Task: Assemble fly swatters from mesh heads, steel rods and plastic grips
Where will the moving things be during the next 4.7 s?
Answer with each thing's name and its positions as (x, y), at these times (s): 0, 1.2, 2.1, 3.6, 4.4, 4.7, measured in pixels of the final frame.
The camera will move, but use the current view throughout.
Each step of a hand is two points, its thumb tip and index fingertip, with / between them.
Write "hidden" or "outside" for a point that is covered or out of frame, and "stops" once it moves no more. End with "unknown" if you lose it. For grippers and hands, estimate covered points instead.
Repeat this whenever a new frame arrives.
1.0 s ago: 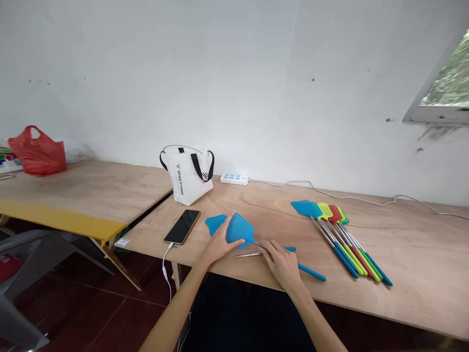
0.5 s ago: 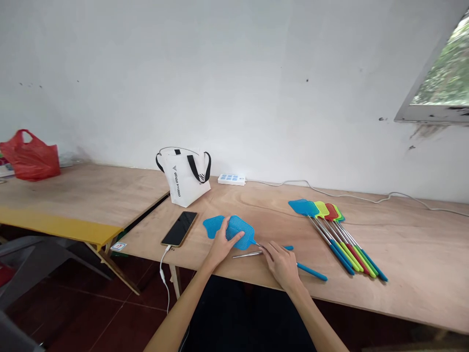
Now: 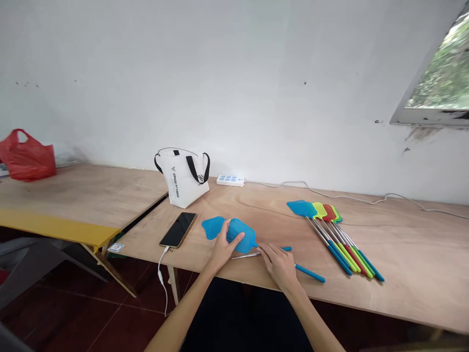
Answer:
blue mesh swatter head: (242, 237) (225, 241) (228, 247) stops
steel rod with blue grip: (289, 263) (272, 252) (276, 248) stops
blue mesh swatter head: (213, 227) (213, 227) (214, 227) (225, 225) (228, 227) (229, 227)
steel rod with blue grip: (259, 254) (259, 254) (263, 256) (277, 250) stops
left hand: (242, 233)/(236, 221) (213, 228)/(215, 226) (216, 230)/(207, 219) (227, 217)/(224, 217) (230, 221)/(227, 218) (231, 221)/(227, 219)
right hand: (261, 249)/(257, 247) (257, 251)/(253, 254) (258, 255)/(252, 256) (276, 252)/(259, 231) (269, 251)/(257, 232) (262, 250)/(256, 233)

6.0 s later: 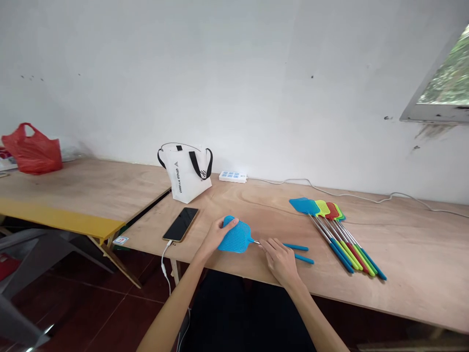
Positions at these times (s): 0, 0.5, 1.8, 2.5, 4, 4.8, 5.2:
blue mesh swatter head: (230, 242) (230, 242) (230, 242) (227, 222) (229, 224) stops
steel rod with blue grip: (280, 244) (280, 244) (270, 232) (267, 227) stops
blue mesh swatter head: (237, 235) (237, 238) (227, 236) (230, 235) (230, 235) (232, 230) (232, 228)
steel rod with blue grip: (282, 251) (282, 255) (271, 237) stops
left hand: (237, 221)/(233, 228) (242, 227)/(234, 233) (226, 222)/(224, 218) (229, 228)/(230, 221) stops
right hand: (264, 246)/(258, 244) (266, 247)/(261, 253) (284, 240)/(280, 237) (285, 240)/(284, 235) (287, 239)/(288, 229) stops

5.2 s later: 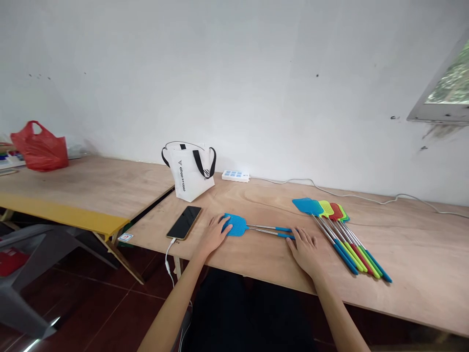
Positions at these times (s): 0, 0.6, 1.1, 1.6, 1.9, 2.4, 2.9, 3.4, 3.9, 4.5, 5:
blue mesh swatter head: (235, 227) (237, 225) (235, 224) (236, 224) (235, 226) (230, 225) (226, 235) (223, 230) (193, 221) (189, 222) (221, 233)
steel rod with blue grip: (274, 234) (275, 234) (274, 233) (274, 233) (274, 233) (272, 237) (278, 245) (281, 248) (299, 230) (299, 238) (283, 247)
left hand: (231, 225)/(231, 218) (233, 227)/(228, 218) (231, 227)/(229, 216) (230, 225)/(229, 220) (229, 226)/(228, 224) (242, 230)/(247, 226) (255, 238)/(252, 241) (259, 242)/(251, 244) (228, 225)/(222, 228) (236, 229)/(230, 232) (266, 243)/(259, 245)
right hand: (290, 239)/(291, 229) (290, 239)/(290, 228) (290, 240)/(290, 228) (289, 240)/(290, 228) (290, 239)/(289, 228) (284, 240)/(280, 239) (276, 243)/(271, 244) (272, 246)/(277, 251) (343, 236)/(341, 236) (335, 241)/(338, 246) (273, 240)/(282, 252)

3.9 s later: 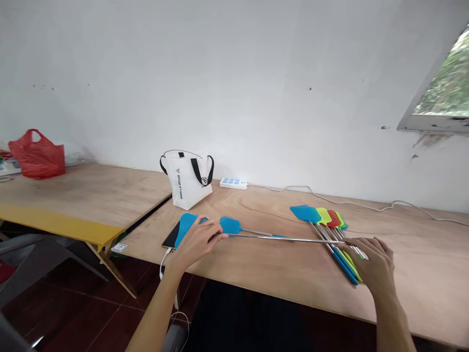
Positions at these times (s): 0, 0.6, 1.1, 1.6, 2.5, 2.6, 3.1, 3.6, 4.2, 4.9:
blue mesh swatter head: (190, 230) (185, 231) (218, 242) (215, 242) (192, 230) (192, 231) (187, 230) (213, 240) stops
steel rod with blue grip: (297, 240) (296, 248) (280, 257) (278, 256) (298, 241) (299, 242) (294, 242) (281, 251) stops
left hand: (225, 234)/(219, 238) (233, 238)/(227, 241) (263, 253)/(257, 255) (260, 253)/(253, 253) (229, 234)/(226, 238) (231, 236)/(229, 240) (231, 235)/(226, 238) (256, 246)/(249, 248) (259, 249)/(252, 249) (254, 248)/(255, 248)
right hand: (341, 245)/(339, 245) (333, 250)/(337, 256) (270, 250)/(280, 262) (271, 252)/(279, 262) (339, 242)/(339, 244) (341, 243)/(340, 246) (332, 248)/(336, 249) (285, 246)/(287, 257) (268, 248)/(271, 253) (274, 250)/(275, 250)

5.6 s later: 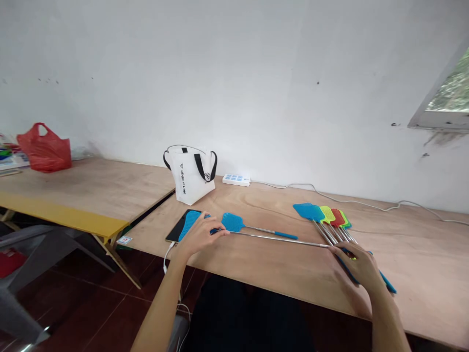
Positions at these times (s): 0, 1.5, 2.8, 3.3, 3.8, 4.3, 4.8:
blue mesh swatter head: (232, 222) (232, 222) (234, 226) (229, 218) (217, 228) (207, 225) (197, 225)
steel rod with blue grip: (271, 232) (271, 232) (276, 241) (277, 235) (272, 237) (279, 238) (290, 238)
blue mesh swatter head: (193, 225) (221, 245) (233, 241) stops
steel rod with blue grip: (295, 242) (273, 250) stops
left hand: (229, 230)/(225, 235) (262, 250)/(255, 251) (256, 251)/(261, 253) (256, 242)/(260, 240) (250, 234)/(248, 236) (241, 231)/(239, 234) (236, 228)/(234, 231)
right hand: (332, 247)/(332, 251) (266, 248)/(273, 256) (285, 243)/(284, 246) (287, 239)/(281, 238) (282, 241)/(272, 236) (290, 242)/(292, 248) (320, 243)/(323, 246)

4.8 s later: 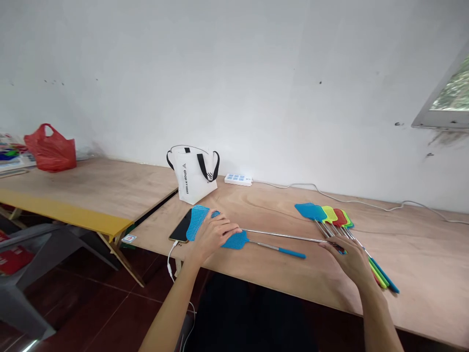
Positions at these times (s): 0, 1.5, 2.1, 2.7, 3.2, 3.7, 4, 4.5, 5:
blue mesh swatter head: (201, 224) (198, 221) (193, 223) (221, 237) (226, 239) (225, 240) (225, 241) (217, 231) (191, 226)
steel rod with blue grip: (293, 238) (297, 240) (290, 238) (281, 254) (275, 253) (275, 254) (274, 254) (282, 249) (290, 242)
left hand: (239, 228)/(237, 231) (231, 227)/(228, 231) (235, 229)/(232, 233) (262, 247)/(259, 250) (261, 250)/(255, 254) (262, 251)/(256, 254) (262, 251)/(253, 254) (256, 243)/(247, 244) (237, 232)/(229, 235)
right hand: (322, 243)/(325, 246) (327, 248)/(326, 249) (317, 243)/(315, 243) (277, 248)/(276, 252) (268, 252)/(271, 253) (265, 254)/(271, 253) (265, 254)/(270, 254) (283, 249)/(287, 256) (316, 248)/(319, 254)

